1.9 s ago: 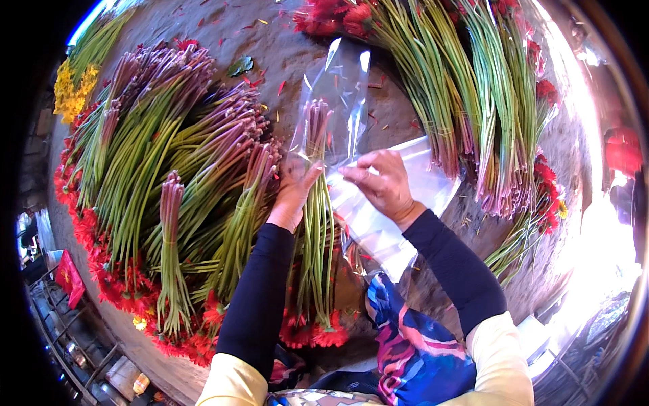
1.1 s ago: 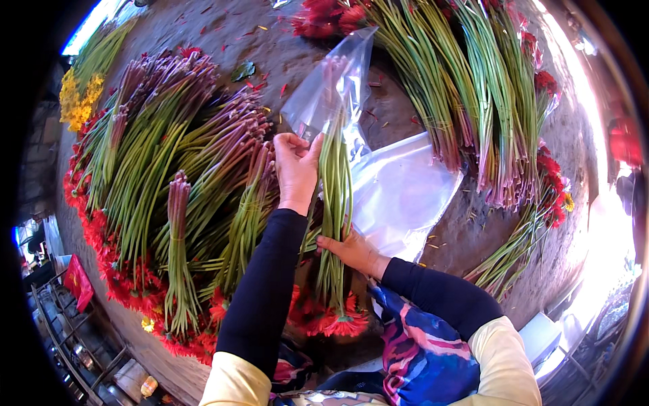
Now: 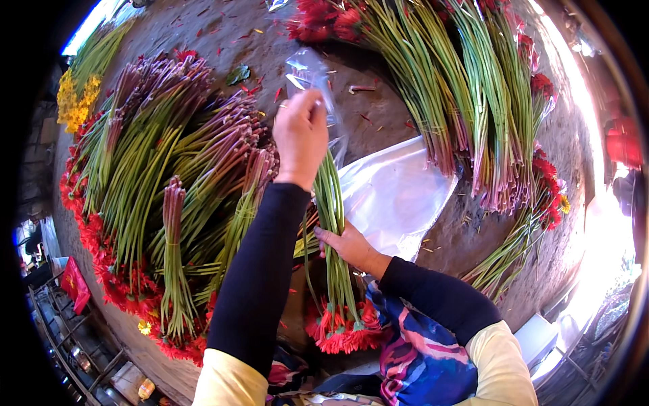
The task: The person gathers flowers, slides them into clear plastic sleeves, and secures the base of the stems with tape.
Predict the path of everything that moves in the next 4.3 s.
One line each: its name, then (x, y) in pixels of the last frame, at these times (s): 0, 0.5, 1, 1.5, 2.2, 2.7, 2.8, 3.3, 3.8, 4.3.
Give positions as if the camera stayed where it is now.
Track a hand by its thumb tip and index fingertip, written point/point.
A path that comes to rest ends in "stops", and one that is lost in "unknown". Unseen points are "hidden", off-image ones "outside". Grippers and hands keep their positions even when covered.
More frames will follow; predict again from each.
bunch of red gerbera flowers: (331, 208) (352, 186) (351, 189) (318, 179) (323, 178) (317, 177) (316, 175) (315, 166) (298, 167) (309, 177)
clear plastic sleeve: (319, 96) (352, 124) (361, 173) (324, 142) (319, 168) (330, 197) (329, 204) (322, 186) (309, 199) (322, 216)
left hand: (318, 106)/(321, 102) (311, 202)/(313, 195) (361, 263)/(342, 218) (336, 192)/(317, 174) (308, 250)/(310, 237) (311, 276)/(304, 282) (319, 280)/(310, 272) (309, 230)/(322, 216) (282, 215)/(317, 198) (321, 265)/(331, 225)
right hand: (316, 229)/(320, 225) (339, 176)/(336, 178) (351, 137)/(344, 145) (354, 217)/(338, 215) (346, 223)/(332, 204) (335, 219)/(357, 177) (343, 207)/(349, 182) (325, 245)/(345, 187) (372, 220)/(374, 203) (406, 265)/(412, 267)

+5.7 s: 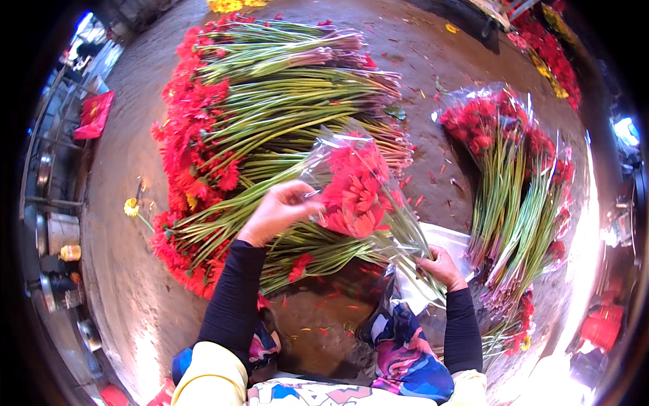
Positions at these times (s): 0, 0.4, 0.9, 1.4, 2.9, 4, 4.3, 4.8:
bunch of red gerbera flowers: (385, 215) (430, 214) (568, 218) hidden hidden hidden hidden hidden
clear plastic sleeve: (367, 193) (421, 163) (582, 194) hidden hidden hidden hidden hidden
bunch of red gerbera flowers: (241, 203) (241, 203) (241, 203) (241, 203) (241, 203) (264, 190) (286, 214) (364, 225)
clear plastic sleeve: hidden hidden hidden (430, 255) (401, 245) (432, 210) (451, 194) (464, 189)
left hand: (316, 209)/(318, 194) (371, 158)/(361, 135) (452, 265)/(457, 252) (390, 262)/(393, 258) (409, 243)/(390, 254) (296, 195)/(281, 170) (311, 221)/(305, 202) (405, 231)/(390, 218)
right hand: (414, 263)/(412, 255) (432, 271)/(437, 264) (556, 219)/(568, 216) (401, 272)/(406, 269) (405, 254)/(407, 255) (455, 206)/(473, 198) (424, 203)/(436, 197) (443, 210)/(451, 198)

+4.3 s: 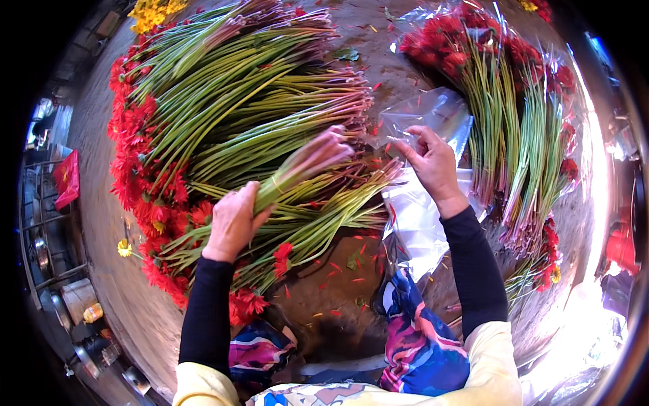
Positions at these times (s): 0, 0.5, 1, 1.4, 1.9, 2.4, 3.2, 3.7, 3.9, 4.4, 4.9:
bunch of red gerbera flowers: (248, 206) (339, 192) (362, 197) (383, 179) (381, 174) (394, 186) (391, 173) (401, 175) (400, 174) (411, 162) (398, 158)
clear plastic sleeve: (428, 127) (442, 117) (385, 84) (384, 80) (389, 122) (397, 187) (403, 158) (417, 160) (411, 158) (409, 143) (401, 149)
left hand: (270, 207)/(256, 189) (381, 187)/(360, 175) (391, 123)/(387, 128) (336, 143)/(318, 136) (345, 163)/(365, 144) (348, 221)/(357, 209) (392, 174)/(391, 168) (388, 208)/(383, 161) (379, 195)/(382, 180) (379, 210)/(374, 204) (349, 182)/(356, 170)
right hand: (396, 147)/(411, 135) (421, 150)/(427, 132) (370, 219)/(383, 185) (368, 225)/(363, 224) (366, 197)/(361, 201) (412, 144)/(383, 157) (430, 235)/(403, 215) (407, 235)/(396, 220) (407, 236)/(397, 220) (434, 220)/(413, 198) (398, 212)/(401, 192)

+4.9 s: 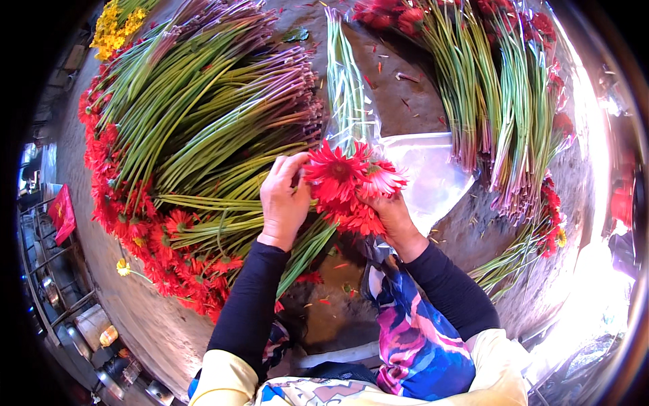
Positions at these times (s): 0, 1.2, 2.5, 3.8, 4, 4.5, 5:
bunch of red gerbera flowers: (350, 132) (338, 120) (283, 163) (289, 112) (310, 103) (333, 141) (318, 137)
clear plastic sleeve: (352, 122) (347, 146) (243, 155) (231, 94) (260, 76) (288, 123) (263, 122)
left hand: (299, 168)/(304, 153) (333, 184)/(332, 160) (205, 197)/(186, 174) (315, 129)/(319, 117) (306, 111)/(301, 98) (227, 126)/(216, 114) (157, 106)/(172, 121)
right hand: (360, 192)/(363, 169) (333, 221)/(360, 164) (341, 204)/(345, 188) (375, 205)/(405, 136) (389, 198)/(395, 166) (407, 203)/(410, 180) (395, 192)/(397, 168)

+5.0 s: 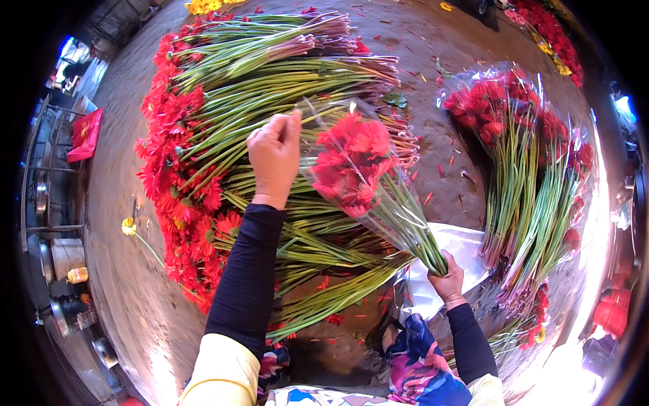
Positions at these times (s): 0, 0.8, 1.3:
bunch of red gerbera flowers: (385, 201) (450, 148) (577, 202)
clear plastic sleeve: (365, 178) (440, 70) (594, 160)
left hand: (290, 112)/(293, 134) (471, 235)/(471, 215) (500, 264)/(500, 232)
right hand: (431, 269)/(440, 251) (435, 291)/(465, 263) (552, 244)/(578, 243)

